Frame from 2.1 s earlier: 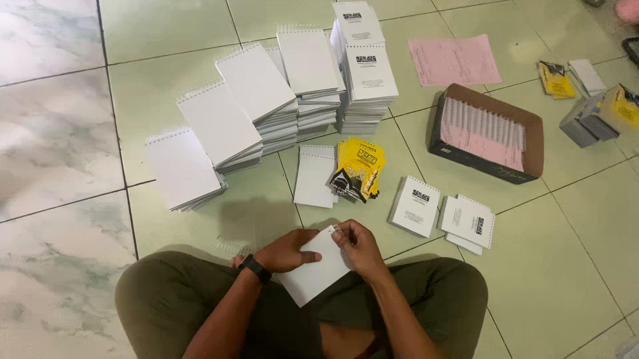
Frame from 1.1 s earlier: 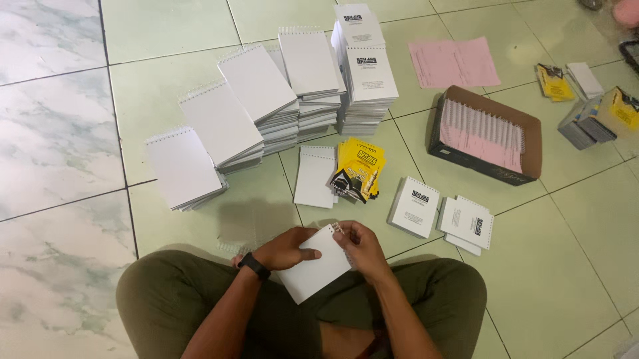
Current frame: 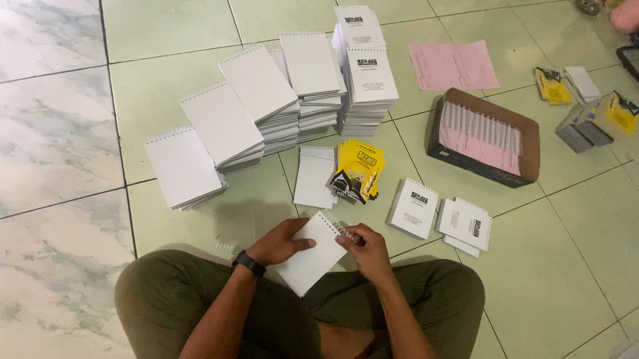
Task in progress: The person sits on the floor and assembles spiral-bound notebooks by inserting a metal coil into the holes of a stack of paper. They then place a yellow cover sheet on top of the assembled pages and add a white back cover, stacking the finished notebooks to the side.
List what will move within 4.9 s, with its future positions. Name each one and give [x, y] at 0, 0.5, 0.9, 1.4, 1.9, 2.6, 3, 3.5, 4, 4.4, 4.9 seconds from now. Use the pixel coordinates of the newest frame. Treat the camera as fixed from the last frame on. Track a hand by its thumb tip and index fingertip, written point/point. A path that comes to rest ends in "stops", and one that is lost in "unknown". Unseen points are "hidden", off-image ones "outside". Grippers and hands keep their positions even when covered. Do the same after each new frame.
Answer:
white spiral notebook: [313, 254] [313, 263] [314, 266] [314, 255] [290, 215] [180, 158] stops
paper stack with black logo: [466, 224] [466, 224] [466, 224] [466, 224] [466, 224] [466, 224] [466, 224] [467, 224] [480, 225] [377, 264] [352, 222]
left hand: [317, 240]/[322, 227] [322, 247]/[328, 240] [325, 250]/[329, 241] [321, 241]/[322, 226] [285, 224]/[273, 211] [177, 176]/[172, 174] [165, 169]/[156, 183] [155, 207]/[152, 176] unknown
right hand: [338, 237]/[340, 237] [336, 238]/[340, 239] [333, 233]/[333, 232] [339, 237]/[341, 237] [311, 235]/[308, 219] [337, 241]/[333, 231] [484, 224]/[480, 205] [476, 230]/[477, 214] [498, 242]/[496, 231] [390, 277]/[380, 263] [355, 229]/[372, 212]

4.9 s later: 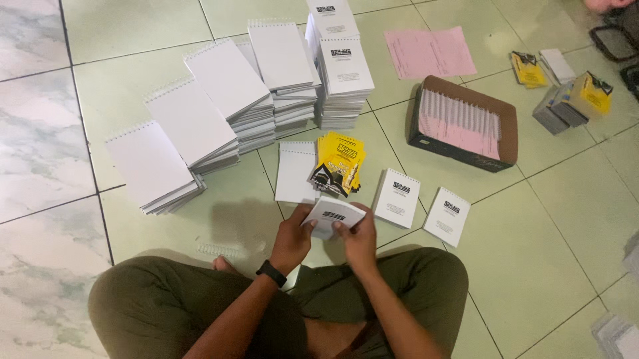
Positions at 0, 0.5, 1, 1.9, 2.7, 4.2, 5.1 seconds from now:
paper stack with black logo: [333, 216] [322, 212] [321, 210] [288, 176] [261, 154] [268, 179] [320, 212]
yellow cover sheet: [337, 165] [337, 165] [337, 165] [340, 161] [268, 160] [258, 174] hidden
left hand: [312, 218]/[316, 207] [304, 218]/[301, 203] [306, 219]/[300, 207] [283, 176]/[281, 170] [258, 163]/[252, 149] [265, 175]/[264, 169] [303, 222]/[296, 200]
right hand: [338, 223]/[354, 205] [329, 221]/[335, 210] [327, 225]/[331, 214] [356, 179]/[349, 171] [295, 196]/[286, 178] [280, 213]/[281, 188] [325, 226]/[328, 216]

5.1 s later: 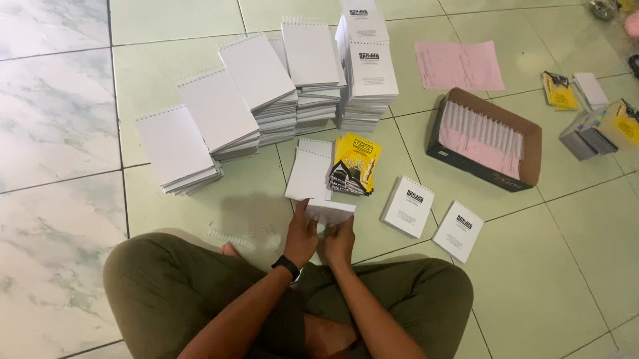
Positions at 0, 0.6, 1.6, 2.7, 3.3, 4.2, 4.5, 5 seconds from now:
paper stack with black logo: [330, 211] [330, 212] [269, 251] [316, 296] [314, 317] [317, 316] [316, 316] [321, 320]
white metal binding coil: hidden hidden [334, 224] [340, 256] [334, 266] [334, 269] [338, 269] [348, 281]
left hand: [312, 220]/[308, 198] [316, 218]/[311, 202] [258, 252]/[260, 234] [305, 298]/[299, 294] [302, 319]/[307, 303] [299, 329]/[318, 293] [299, 329]/[316, 291] [301, 331]/[321, 285]
right hand: [333, 227]/[338, 218] [332, 227]/[336, 217] [333, 232]/[339, 206] [330, 266]/[329, 241] [322, 278]/[320, 263] [323, 273]/[325, 275] [326, 274]/[330, 274] [331, 283]/[333, 281]

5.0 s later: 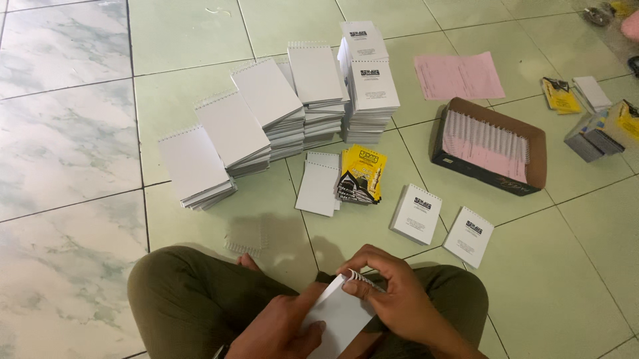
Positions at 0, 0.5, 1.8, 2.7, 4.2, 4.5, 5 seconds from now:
white metal binding coil: [360, 279] [367, 279] [361, 277] [354, 269] [358, 283] [359, 291] [365, 304]
left hand: [317, 331]/[335, 286] [328, 333]/[335, 297] [320, 326]/[331, 285] [314, 316]/[317, 287] [321, 335]/[329, 288] [319, 333]/[329, 292] [315, 335]/[328, 301]
right hand: [344, 281]/[346, 280] [351, 280]/[355, 281] [354, 290]/[368, 287] [362, 286]/[373, 286] [339, 285]/[345, 282] [339, 295]/[342, 288] [343, 319]/[353, 295]

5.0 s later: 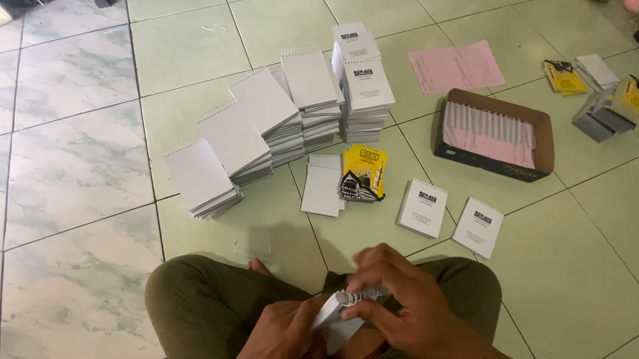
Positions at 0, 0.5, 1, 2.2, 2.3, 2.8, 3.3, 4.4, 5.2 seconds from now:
paper stack with black logo: [339, 321] [342, 323] [336, 323] [335, 321] [334, 320] [335, 320] [341, 325] [349, 322] [356, 322]
white metal binding coil: [361, 295] [362, 300] [361, 301] [358, 295] [357, 294] [359, 295] [365, 305] [369, 298] [377, 296]
left hand: [321, 331]/[331, 297] [324, 332]/[333, 300] [314, 332]/[326, 303] [309, 329]/[318, 297] [310, 331]/[317, 296] [314, 337]/[319, 296] [320, 333]/[326, 299] [341, 337]/[344, 305] [343, 339]/[344, 306]
right hand: [341, 311]/[349, 287] [356, 307]/[360, 298] [357, 313]/[368, 299] [368, 307]/[382, 295] [370, 310]/[382, 295] [381, 303]/[388, 296] [380, 314]/[394, 302] [360, 307]/[352, 293] [362, 305]/[351, 292]

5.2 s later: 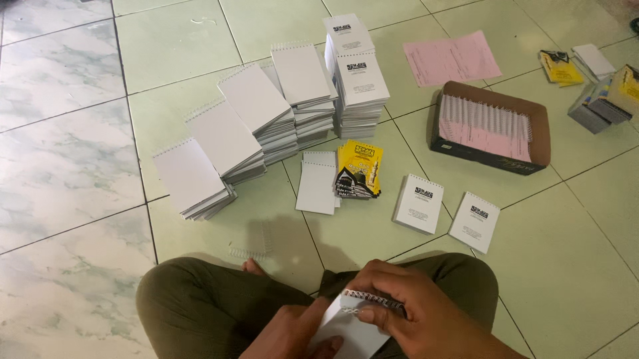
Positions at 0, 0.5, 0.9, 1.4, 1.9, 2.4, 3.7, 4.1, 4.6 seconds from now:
paper stack with black logo: [349, 327] [346, 324] [342, 324] [333, 321] [322, 312] [267, 275] [192, 182] stops
paper stack with black logo: [474, 221] [474, 221] [474, 221] [474, 221] [474, 221] [474, 221] [481, 219] [481, 216] [361, 226]
white metal binding coil: [370, 301] [367, 295] [363, 294] [352, 288] [341, 277] [266, 224] [176, 154] stops
left hand: [337, 343]/[339, 310] [331, 342]/[331, 316] [329, 339]/[321, 318] [322, 329]/[315, 310] [309, 319]/[300, 284] [253, 271]/[232, 250] [150, 199]/[169, 201] [146, 200]/[153, 206] [333, 242]/[318, 209]
right hand: [356, 311]/[344, 297] [355, 299]/[350, 292] [353, 312]/[361, 301] [350, 313]/[346, 297] [336, 296]/[344, 284] [326, 254]/[326, 235] [471, 221]/[508, 223] [465, 220]/[481, 225] [355, 239]/[372, 217]

